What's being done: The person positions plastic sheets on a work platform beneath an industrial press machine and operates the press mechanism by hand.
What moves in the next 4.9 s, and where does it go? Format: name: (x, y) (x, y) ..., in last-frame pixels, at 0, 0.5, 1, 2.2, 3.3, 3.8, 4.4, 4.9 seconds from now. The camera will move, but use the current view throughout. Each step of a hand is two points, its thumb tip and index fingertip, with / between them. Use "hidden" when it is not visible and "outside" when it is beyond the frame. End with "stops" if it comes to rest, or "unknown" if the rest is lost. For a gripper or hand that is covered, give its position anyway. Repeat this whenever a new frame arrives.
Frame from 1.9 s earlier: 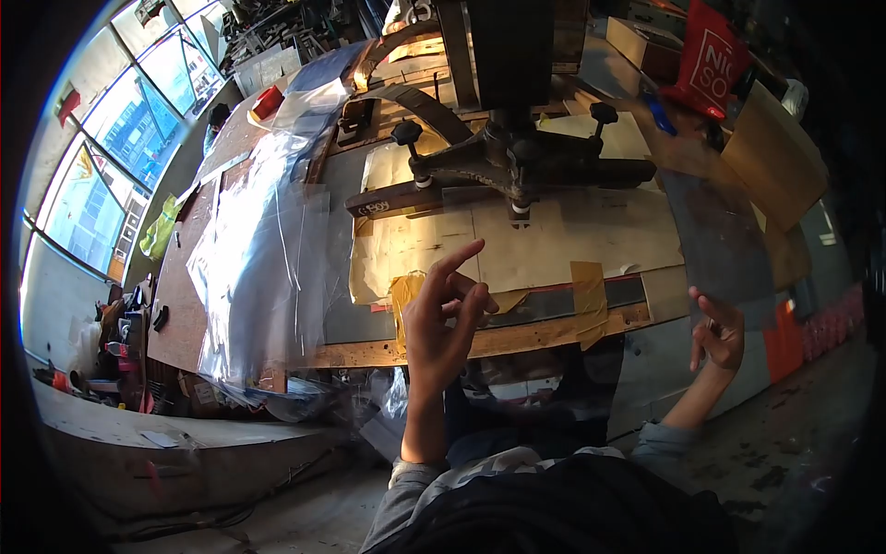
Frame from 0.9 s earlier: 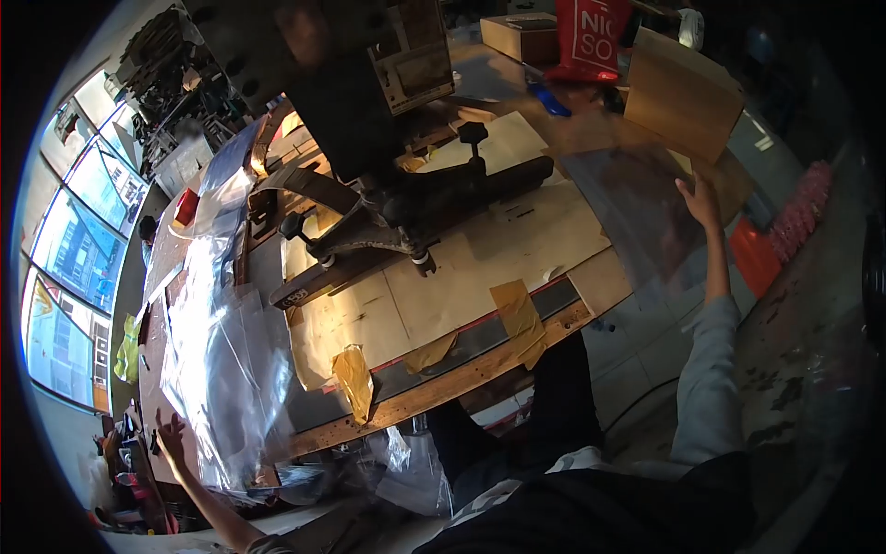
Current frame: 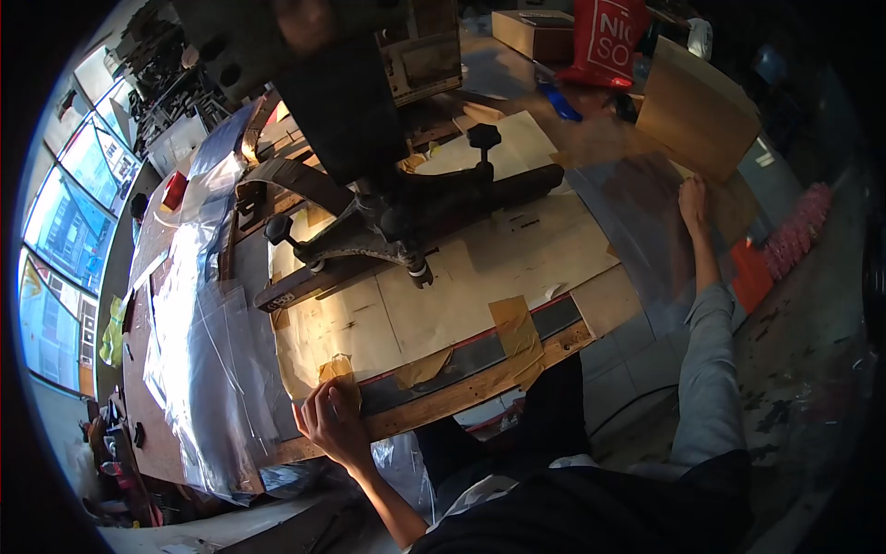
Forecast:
clear plastic sheet: (637, 233) (640, 221) (635, 220) (666, 261) (720, 437) (476, 418) (444, 379) (433, 365)
left hand: (331, 390)/(330, 385) (331, 389)/(331, 384) (331, 389)/(331, 383) (649, 344)/(648, 339) (641, 318)/(617, 269) (447, 440)/(392, 407) (388, 352)/(372, 316) (394, 347)/(382, 325)
right hand: (674, 184)/(681, 182) (584, 181)/(565, 164) (580, 178)/(567, 170) (660, 340)/(652, 309) (810, 373)/(825, 361) (482, 356)/(474, 317) (459, 357)/(449, 324) (440, 330)/(417, 308)

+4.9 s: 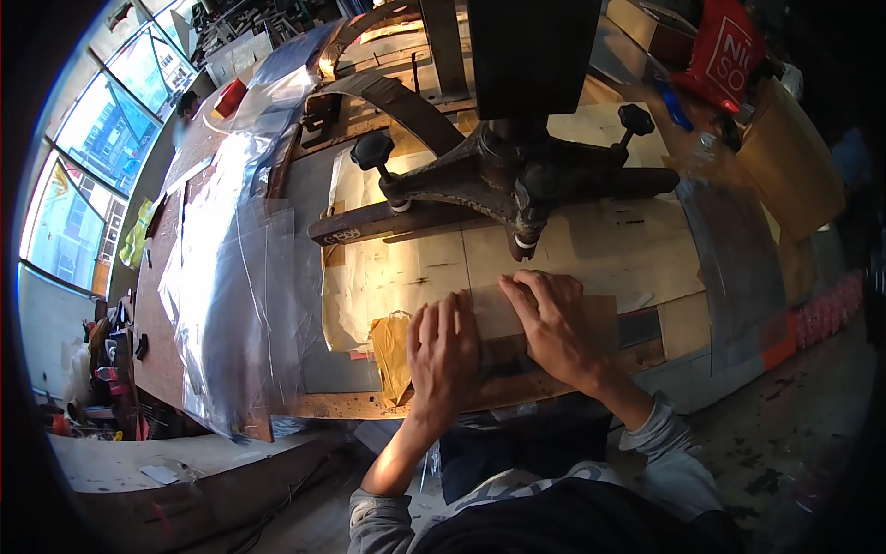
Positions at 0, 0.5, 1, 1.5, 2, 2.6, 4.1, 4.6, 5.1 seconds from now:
clear plastic sheet: (501, 346) (522, 346) (543, 361) (530, 371) (532, 372) (531, 362) (523, 346) (516, 343) (516, 341)
left hand: (469, 320)/(462, 292) (496, 395)/(484, 334) (526, 383)/(490, 310) (512, 372)/(472, 316) (524, 371)/(486, 320) (520, 356)/(482, 302) unknown
right hand: (525, 313)/(508, 283) (517, 331)/(508, 320) (581, 526)/(559, 517) (561, 381)/(587, 328) (561, 346)/(582, 299) (560, 325)/(577, 283) (558, 315)/(573, 274) (554, 313)/(570, 272) (554, 307)/(569, 271)

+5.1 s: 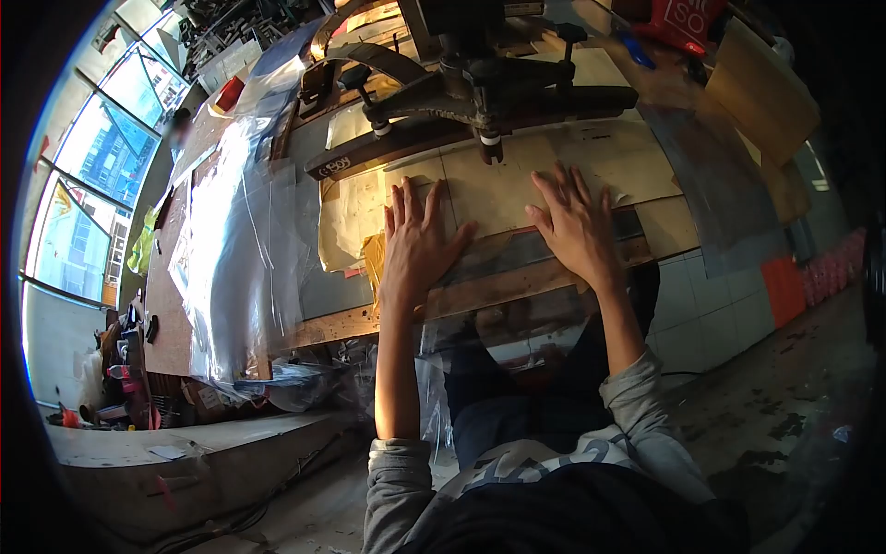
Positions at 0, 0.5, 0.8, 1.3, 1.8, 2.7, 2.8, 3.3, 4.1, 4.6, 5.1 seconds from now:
clear plastic sheet: (498, 244) (498, 239) (496, 232) (500, 233) (504, 248) (524, 260) (528, 264) (532, 265) (522, 264) (508, 256) (510, 256)
left hand: (474, 225)/(436, 180) (471, 218)/(433, 174) (469, 208)/(432, 164) (465, 212)/(436, 179) (469, 241)/(438, 205) (485, 251)/(452, 217) (493, 254)/(458, 221) (503, 263)/(463, 228) (476, 263)/(446, 228) (467, 237)/(443, 207) (465, 243)/(439, 212)
right hand: (530, 208)/(540, 174) (527, 200)/(537, 168) (523, 192)/(535, 161) (527, 194)/(536, 162) (539, 213)/(548, 179) (550, 218)/(555, 182) (557, 217)/(559, 182) (566, 225)/(568, 189) (551, 237)/(559, 202) (542, 216)/(550, 186) (541, 220)/(551, 190)

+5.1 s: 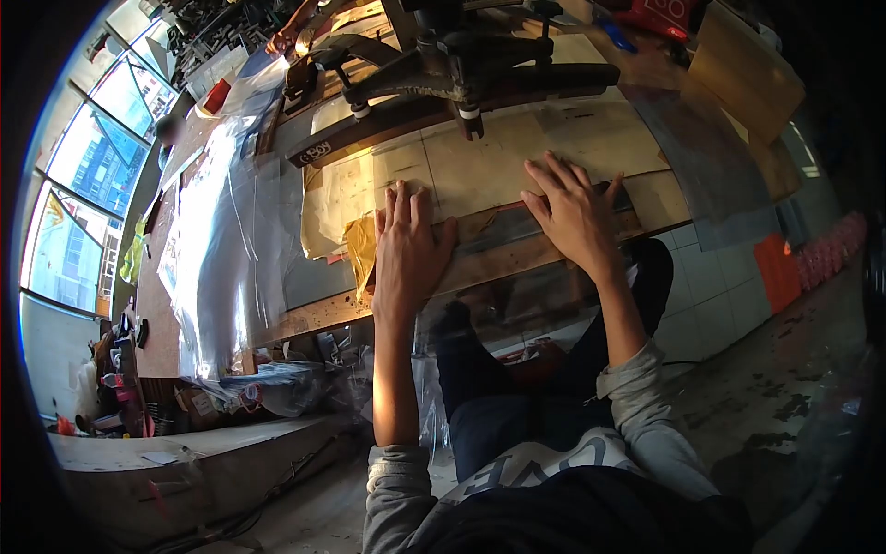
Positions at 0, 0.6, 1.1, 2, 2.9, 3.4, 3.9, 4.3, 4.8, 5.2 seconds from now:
clear plastic sheet: (496, 233) (490, 227) (486, 219) (449, 209) (481, 239) (485, 249) (546, 308) (428, 193) (437, 204) (432, 202)
left hand: (448, 221)/(421, 191) (435, 198)/(402, 167) (436, 199)/(398, 168) (379, 260)/(406, 209) (374, 265)/(410, 215) (377, 259)/(412, 217) (334, 181)/(348, 170) (334, 142)/(345, 139) (339, 148)/(361, 141) (335, 152)/(362, 141)
right hand: (526, 194)/(534, 165) (525, 191)/(528, 158) (524, 187)/(528, 158) (530, 175)/(526, 153) (562, 221)/(579, 218) (575, 234)/(592, 223) (591, 249)/(603, 235) (562, 209)/(575, 196) (569, 217)/(582, 205) (565, 214)/(579, 198)

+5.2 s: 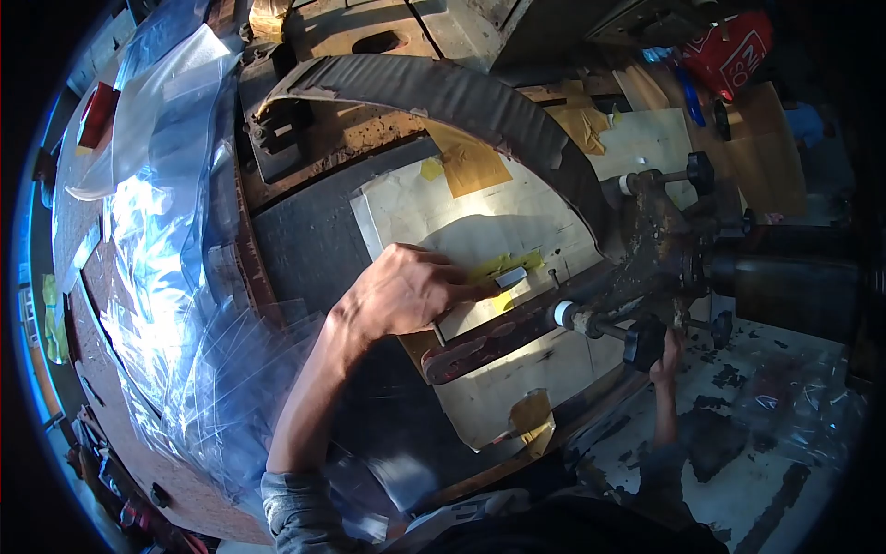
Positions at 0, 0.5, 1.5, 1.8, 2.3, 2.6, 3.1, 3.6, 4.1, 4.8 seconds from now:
left hand: (442, 299)/(491, 288) (444, 314)/(490, 294) (439, 306)/(488, 288) (449, 298)/(489, 291) (447, 300)/(493, 281) (445, 300)/(485, 278) (463, 291)/(461, 283) (456, 286)/(456, 288) (452, 286)/(450, 290) (451, 287)/(447, 291)
right hand: (652, 339)/(657, 317) (650, 337)/(658, 311) (638, 351)/(646, 325) (645, 344)/(652, 318) (643, 335)/(653, 313) (643, 331)/(658, 303) (661, 330)/(671, 305) (667, 323)/(674, 305) (667, 329)/(681, 307) (663, 316)/(661, 300)

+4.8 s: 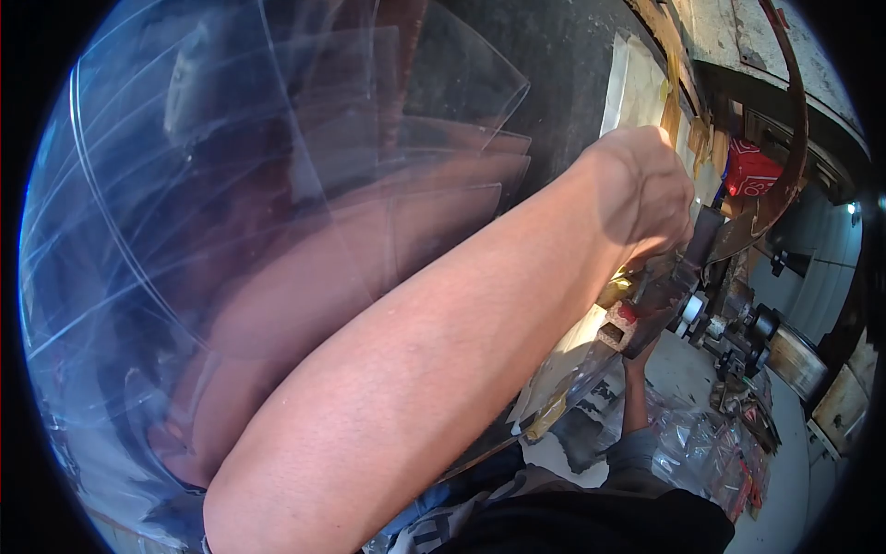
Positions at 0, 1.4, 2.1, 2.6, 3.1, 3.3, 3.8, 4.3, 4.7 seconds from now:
clear plastic sheet: hidden (593, 321) (603, 361) (597, 363) (600, 353) (603, 353) (605, 369) (607, 381) (603, 381)
right hand: (637, 323)/(637, 309) (644, 321)/(658, 302) (643, 329)/(656, 309) (643, 325)/(650, 306) (642, 322)/(654, 305) (641, 323)/(655, 307) (639, 353)/(638, 348) (626, 369)/(637, 356) (622, 367)/(632, 356)

